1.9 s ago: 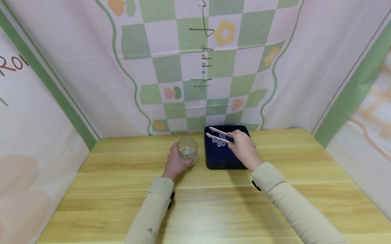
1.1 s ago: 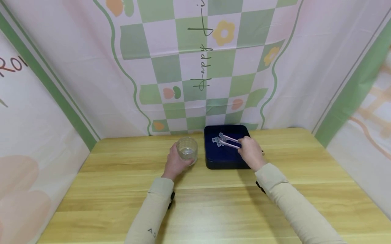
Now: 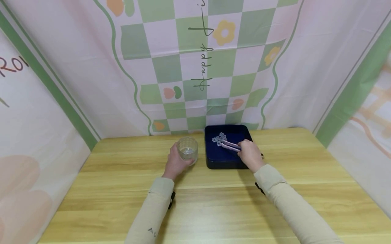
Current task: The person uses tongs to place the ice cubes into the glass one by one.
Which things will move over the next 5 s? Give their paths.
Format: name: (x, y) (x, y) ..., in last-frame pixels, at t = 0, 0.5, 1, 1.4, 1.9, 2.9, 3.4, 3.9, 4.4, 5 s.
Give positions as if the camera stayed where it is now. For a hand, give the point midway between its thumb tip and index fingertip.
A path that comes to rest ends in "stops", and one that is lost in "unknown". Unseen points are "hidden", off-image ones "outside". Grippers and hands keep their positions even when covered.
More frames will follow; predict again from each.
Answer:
pink tongs: (236, 147) (237, 147) (237, 143) (236, 140) (225, 139) (206, 149) (206, 148) (218, 138) (229, 138) (232, 144)
clear ice cube: (223, 144) (223, 143) (223, 138) (221, 134) (208, 133) (188, 147) hidden hidden hidden hidden
right hand: (247, 149) (247, 149) (249, 145) (246, 141) (234, 140) (216, 150) (216, 149) (227, 139) (239, 140) (243, 146)

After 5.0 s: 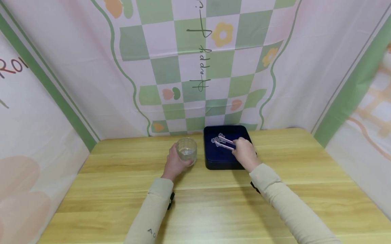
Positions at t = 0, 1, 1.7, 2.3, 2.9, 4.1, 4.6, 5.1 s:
pink tongs: (231, 144) (230, 148) (231, 147) (235, 139) (222, 136) (206, 150) (211, 143) (227, 137)
clear ice cube: (218, 145) (218, 144) (218, 143) (220, 132) (205, 128) (187, 149) hidden hidden
right hand: (242, 147) (242, 152) (242, 150) (246, 141) (232, 138) (215, 152) (220, 145) (236, 138)

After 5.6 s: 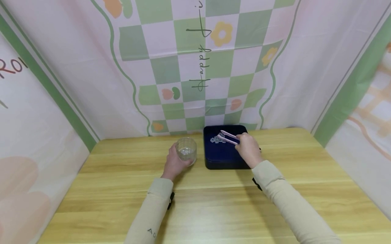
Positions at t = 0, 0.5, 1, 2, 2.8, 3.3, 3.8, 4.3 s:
pink tongs: (233, 140) (236, 143) (236, 143) (236, 146) (234, 146) (236, 144) (233, 138) (216, 139)
clear ice cube: (223, 141) (223, 141) (223, 141) (222, 142) (220, 143) (222, 139) (216, 131) (198, 134)
right hand: (245, 141) (247, 144) (248, 145) (247, 147) (245, 147) (247, 145) (243, 139) (226, 141)

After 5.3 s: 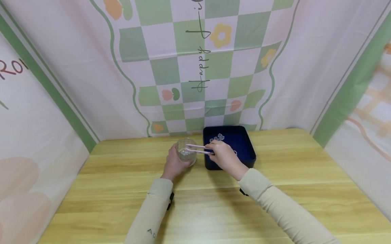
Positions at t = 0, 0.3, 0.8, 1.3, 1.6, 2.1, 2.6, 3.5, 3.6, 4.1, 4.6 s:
pink tongs: (205, 149) (205, 150) (210, 143) (224, 137) (231, 136) (232, 140) (232, 143) (231, 144) (231, 144) (232, 141) (232, 138)
clear ice cube: (219, 140) (219, 140) (219, 140) (219, 140) (219, 140) (219, 140) (219, 140) (219, 140) (219, 140) (219, 136) (217, 130)
right hand: (215, 152) (215, 152) (219, 145) (233, 138) (241, 138) (243, 142) (243, 145) (241, 146) (241, 146) (243, 142) (243, 139)

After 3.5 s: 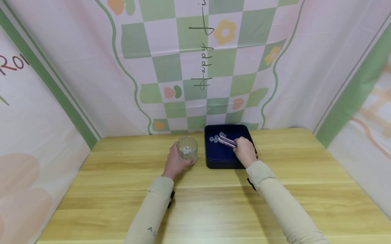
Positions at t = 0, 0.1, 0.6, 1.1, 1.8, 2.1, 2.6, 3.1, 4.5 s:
pink tongs: (233, 143) (233, 143) (234, 140) (234, 137) (218, 138) (210, 143) (207, 147) (207, 147) (236, 137)
clear ice cube: (221, 139) (221, 139) (221, 134) (218, 129) (199, 131) (191, 138) (189, 144) (188, 149) hidden
right hand: (243, 145) (243, 145) (245, 142) (245, 138) (228, 139) (220, 145) (217, 149) (217, 149) (247, 138)

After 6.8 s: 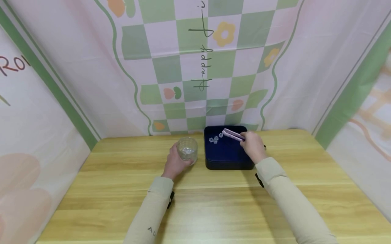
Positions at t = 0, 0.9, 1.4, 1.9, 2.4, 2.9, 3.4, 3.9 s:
pink tongs: (239, 137) (211, 141) (205, 147) (208, 144) (225, 135) (228, 140) (229, 143) (228, 145)
clear ice cube: (225, 131) (193, 137) (188, 144) (188, 149) hidden hidden hidden hidden
right hand: (250, 138) (221, 143) (215, 148) (217, 145) (234, 137) (239, 141) (239, 145) (239, 146)

